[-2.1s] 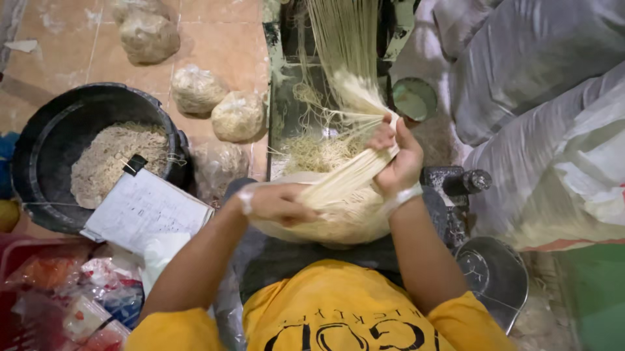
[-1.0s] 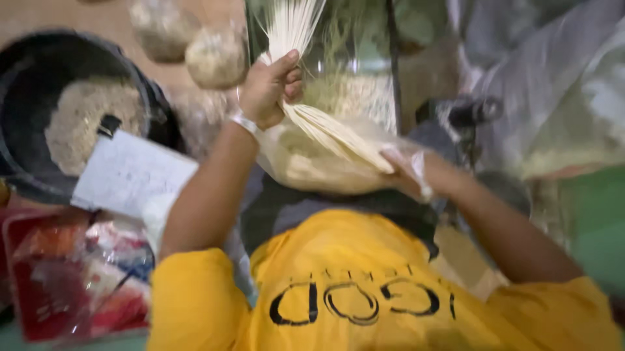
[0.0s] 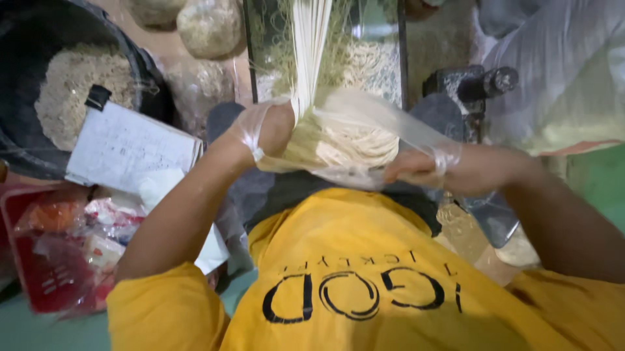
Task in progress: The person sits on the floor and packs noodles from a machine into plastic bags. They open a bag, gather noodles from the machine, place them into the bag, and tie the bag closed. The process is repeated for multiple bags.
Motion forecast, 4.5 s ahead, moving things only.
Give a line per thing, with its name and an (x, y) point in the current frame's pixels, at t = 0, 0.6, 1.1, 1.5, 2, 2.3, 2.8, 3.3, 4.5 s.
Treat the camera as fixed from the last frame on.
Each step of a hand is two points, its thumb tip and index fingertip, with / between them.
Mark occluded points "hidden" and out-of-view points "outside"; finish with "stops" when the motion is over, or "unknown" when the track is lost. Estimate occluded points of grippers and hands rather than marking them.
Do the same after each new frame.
translucent plastic bag: (347, 138) (348, 120) (320, 119) (336, 139) (483, 192) (584, 227) (543, 220) (542, 215) (540, 211)
bundle of pale noodles: (311, 107) (319, 70) (318, 78) (318, 78) (491, 117) (480, 164) (483, 187) (494, 189) (551, 247)
left hand: (283, 125)/(290, 114) (297, 125)/(292, 95) (283, 156)/(320, 129) (343, 98)/(350, 72) (451, 109)/(425, 110) (400, 169)/(409, 157) (407, 186)/(415, 173) (423, 192)/(425, 173) (486, 254)/(499, 246)
right hand: (403, 181)/(384, 180) (283, 124)/(303, 114) (326, 123)/(326, 127) (386, 118)/(387, 125) outside outside (564, 230)/(559, 248) (517, 231)/(526, 240) (465, 209)/(509, 208)

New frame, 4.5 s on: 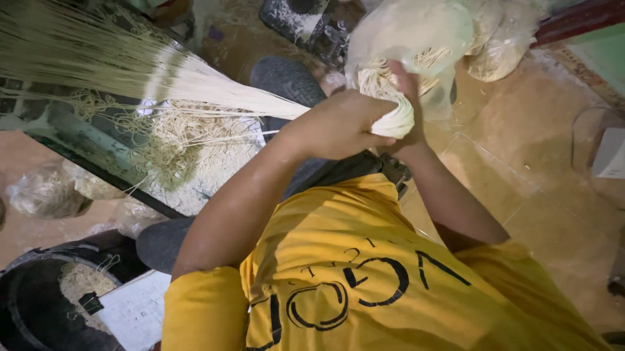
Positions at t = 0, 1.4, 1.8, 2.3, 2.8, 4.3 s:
translucent plastic bag: (410, 49) (401, 62) (419, 58) stops
bundle of pale noodles: (389, 107) (393, 101) (375, 118) (368, 118) (352, 87) (368, 87)
left hand: (392, 141)/(396, 123) (377, 140)/(374, 124) (367, 137)/(371, 116) (348, 137)/(356, 121) (252, 141)/(251, 120) (343, 119)/(339, 109)
right hand: (364, 112)/(389, 74) (431, 35)/(443, 7) (356, 149)/(354, 107) (344, 150)/(339, 91) (430, 69)/(428, 50) (346, 112)/(336, 84)

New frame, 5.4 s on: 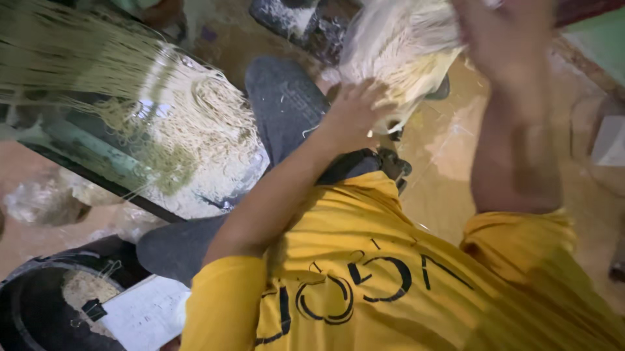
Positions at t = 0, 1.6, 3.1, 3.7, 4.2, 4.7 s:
translucent plastic bag: (402, 54) (72, 75) (27, 294) (112, 234) (56, 266) (61, 262)
bundle of pale noodles: (395, 63) (155, 36) hidden hidden hidden hidden
left hand: (376, 138)/(385, 108) outside (132, 220)/(151, 209) (168, 227)/(168, 222) (173, 210)/(168, 206) (150, 215)/(134, 222)
right hand: outside/(466, 3) outside (133, 239)/(126, 237) (155, 145)/(182, 139) (150, 219)/(118, 242) (154, 208)/(113, 226)

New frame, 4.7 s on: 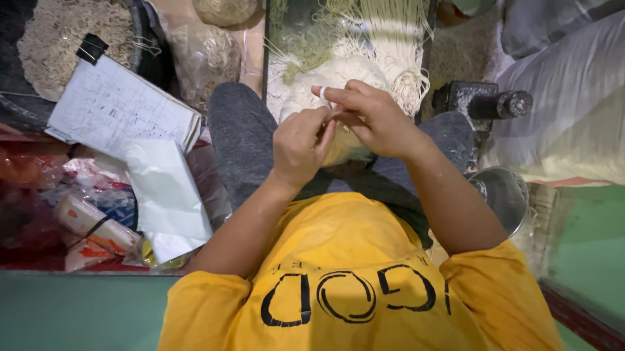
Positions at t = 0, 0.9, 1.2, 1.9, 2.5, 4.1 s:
translucent plastic bag: (340, 98) (332, 102) (330, 102) (341, 108) (379, 106) hidden
left hand: (334, 122)/(328, 112) (326, 122)/(321, 128) (328, 130)/(317, 120) (368, 128)/(349, 126) (365, 73)/(366, 86) outside
right hand: (340, 121)/(318, 92) (350, 99)/(346, 89) (350, 86)/(350, 79) (401, 111)/(377, 100) (404, 98)/(367, 80) outside

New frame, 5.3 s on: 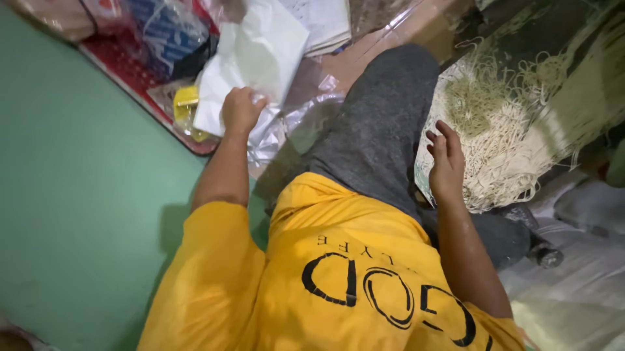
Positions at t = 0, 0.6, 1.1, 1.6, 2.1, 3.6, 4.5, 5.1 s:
translucent plastic bag: (252, 63) (253, 82) (266, 72) (340, 60) (507, 115) (549, 146) (569, 251) (561, 246)
left hand: (261, 100)/(252, 98) (337, 98)/(336, 92) (332, 74)/(328, 71) (343, 31)/(414, 15) outside (590, 186)/outside (577, 252)/(599, 250) (578, 240)/(584, 236)
right hand: (440, 137)/(439, 122) (427, 141)/(431, 123) (428, 162)/(440, 142) (436, 163)/(457, 133) (499, 186)/(506, 154) (493, 207)/(475, 206) (604, 243)/(555, 241) (570, 259)/(545, 249)

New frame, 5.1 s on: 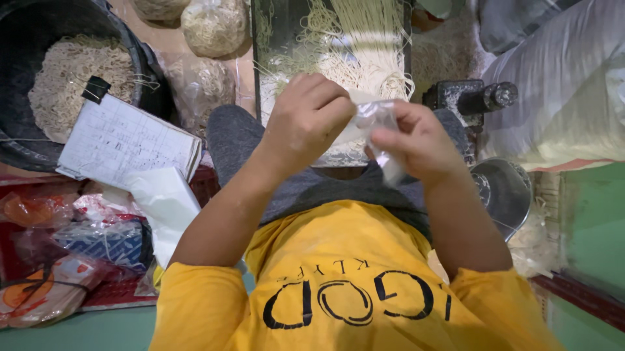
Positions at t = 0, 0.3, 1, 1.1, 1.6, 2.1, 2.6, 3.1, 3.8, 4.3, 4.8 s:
translucent plastic bag: (373, 122) (371, 119) (393, 129) (405, 106) (400, 81) (374, 106) (358, 104) (315, 99) (321, 105) (334, 111) (292, 130)
left hand: (360, 114)/(352, 111) (365, 141)/(367, 112) (368, 121)/(367, 114) (369, 119)/(369, 115) (372, 115)/(374, 110) (358, 87)/(367, 61) (348, 69)/(358, 70) (248, 25)/(242, 23) (187, 113)/(182, 16) (262, 133)/(164, 14) (305, 135)/outside
right hand: (378, 126)/(371, 132) (389, 111)/(373, 131) (433, 104)/(396, 126) (464, 115)/(412, 122) (379, 124)/(385, 108) (375, 125)/(380, 123) (358, 145)/(359, 138) (361, 118)/(369, 113) (390, 130)/(388, 127) (423, 85)/(422, 80) (384, 124)/(376, 112)

